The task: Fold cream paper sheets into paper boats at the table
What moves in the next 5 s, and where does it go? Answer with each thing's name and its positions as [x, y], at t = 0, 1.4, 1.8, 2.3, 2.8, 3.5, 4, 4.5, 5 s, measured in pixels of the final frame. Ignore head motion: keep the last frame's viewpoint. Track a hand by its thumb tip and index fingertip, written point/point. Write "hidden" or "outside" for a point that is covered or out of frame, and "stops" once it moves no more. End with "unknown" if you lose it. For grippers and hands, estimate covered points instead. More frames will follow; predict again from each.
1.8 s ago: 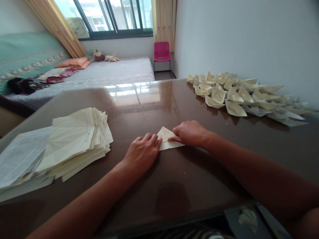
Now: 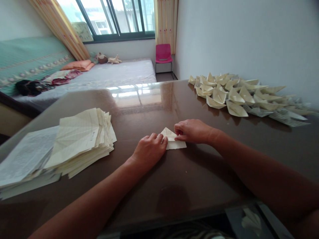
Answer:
folded cream paper sheet: [169, 139] [164, 128] [167, 133] [175, 140] [176, 141] [176, 141] stops
left hand: [161, 144]/[165, 141] [158, 132]/[159, 133] [162, 133]/[162, 131] [175, 154]/[177, 143] [176, 154]/[175, 142] [176, 153]/[175, 144] [177, 152]/[174, 146] [176, 153]/[174, 144] [173, 152]/[173, 144]
right hand: [177, 139]/[180, 136] [175, 111]/[170, 109] [170, 129]/[165, 122] [174, 131]/[168, 132] [165, 132]/[165, 130] [166, 135]/[165, 130] [166, 136]/[165, 131] [167, 136]/[164, 131] [168, 137]/[167, 137]

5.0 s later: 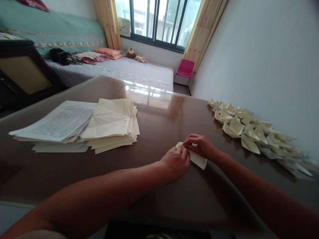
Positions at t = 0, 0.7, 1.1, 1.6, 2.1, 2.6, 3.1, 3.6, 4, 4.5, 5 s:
folded cream paper sheet: [191, 154] [192, 152] [191, 152] [188, 147] [178, 128] stops
left hand: [189, 161]/[189, 154] [180, 150]/[183, 146] [180, 150]/[184, 147] [179, 149]/[180, 146] [174, 134]/[172, 131] [176, 135]/[178, 130] [175, 135]/[178, 130] [174, 134]/[177, 129] [172, 132]/[170, 133] [168, 135]/[171, 133] [168, 134]/[172, 131]
right hand: [186, 146]/[184, 146] [195, 147]/[193, 140] [194, 152]/[193, 142] [187, 142]/[187, 139] [183, 118]/[180, 118] [184, 130]/[186, 127] [185, 128]/[185, 128] [185, 127]/[185, 126] [185, 127]/[185, 129] [184, 133]/[185, 130] [187, 134]/[182, 128]

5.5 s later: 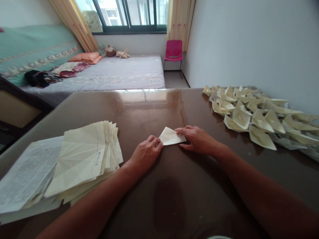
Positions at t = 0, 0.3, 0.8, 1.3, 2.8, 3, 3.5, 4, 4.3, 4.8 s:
folded cream paper sheet: [169, 137] [168, 135] [168, 135] [168, 134] [167, 134] [168, 134] [167, 135] [166, 143] [165, 145] [167, 142]
left hand: [161, 148]/[162, 147] [161, 144]/[162, 145] [160, 136]/[159, 139] [161, 138]/[161, 134] [155, 147]/[162, 140] [155, 146]/[160, 141] [162, 144]/[158, 144] [165, 144]/[168, 134] [167, 145]/[168, 135] [166, 142]/[170, 136]
right hand: [182, 145]/[175, 131] [182, 136]/[178, 135] [179, 132]/[178, 133] [179, 133]/[178, 133] [181, 141]/[177, 137] [179, 138]/[178, 136] [175, 136]/[178, 135] [172, 143]/[173, 140] [172, 143]/[174, 140] [173, 143]/[172, 144]

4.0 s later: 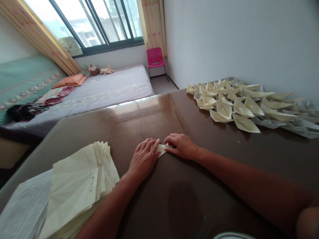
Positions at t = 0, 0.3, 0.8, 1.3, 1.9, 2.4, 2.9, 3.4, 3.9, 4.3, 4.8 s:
folded cream paper sheet: [160, 150] [159, 153] [160, 149] [160, 136] [159, 138] [158, 139] [158, 138] [158, 139] [159, 143] [159, 142] [158, 145]
left hand: [159, 152]/[161, 141] [161, 152]/[160, 142] [159, 149]/[162, 143] [151, 144]/[149, 137] [146, 142]/[144, 140] [145, 142]/[146, 142] [148, 142]/[148, 139] [147, 142]/[149, 144] [150, 144]/[149, 150] [150, 144]/[148, 152] [152, 145]/[152, 154]
right hand: [166, 149]/[166, 145] [166, 149]/[167, 145] [166, 149]/[166, 150] [172, 138]/[173, 140] [170, 141]/[172, 142] [168, 142]/[172, 144] [169, 142]/[171, 143] [169, 142]/[172, 143] [168, 143]/[172, 147] [168, 141]/[172, 146] [164, 152]/[158, 142]

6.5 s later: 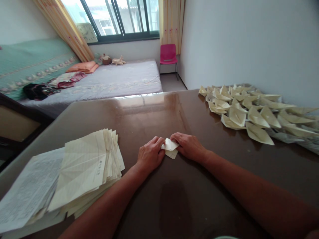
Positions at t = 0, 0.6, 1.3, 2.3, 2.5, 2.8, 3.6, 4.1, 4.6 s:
left hand: [162, 149]/[164, 145] [165, 154]/[167, 152] [166, 156]/[169, 154] [159, 152]/[162, 150] [162, 152]/[162, 154] [163, 155]/[162, 155] [165, 154]/[162, 154] [166, 153]/[167, 150] [168, 152]/[170, 150]
right hand: [175, 145]/[172, 142] [181, 148]/[173, 147] [176, 148]/[166, 143] [169, 160]/[159, 145] unknown

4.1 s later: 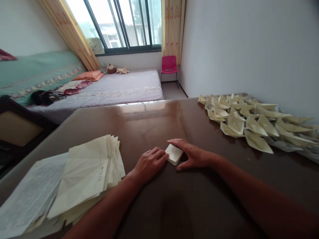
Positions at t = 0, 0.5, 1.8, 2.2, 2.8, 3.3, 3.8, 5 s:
left hand: [167, 160]/[168, 157] [169, 159]/[171, 157] [167, 159]/[172, 150] [166, 161]/[171, 153] [165, 161]/[171, 156] [167, 159]/[169, 152] [161, 154]/[165, 153] [164, 152]/[166, 146]
right hand: [179, 171]/[169, 142] [181, 156]/[177, 156] [176, 151]/[172, 148] [181, 156]/[177, 151] [179, 150]/[181, 149] [175, 149]/[177, 144] [173, 155]/[174, 149] [173, 148]/[174, 148]

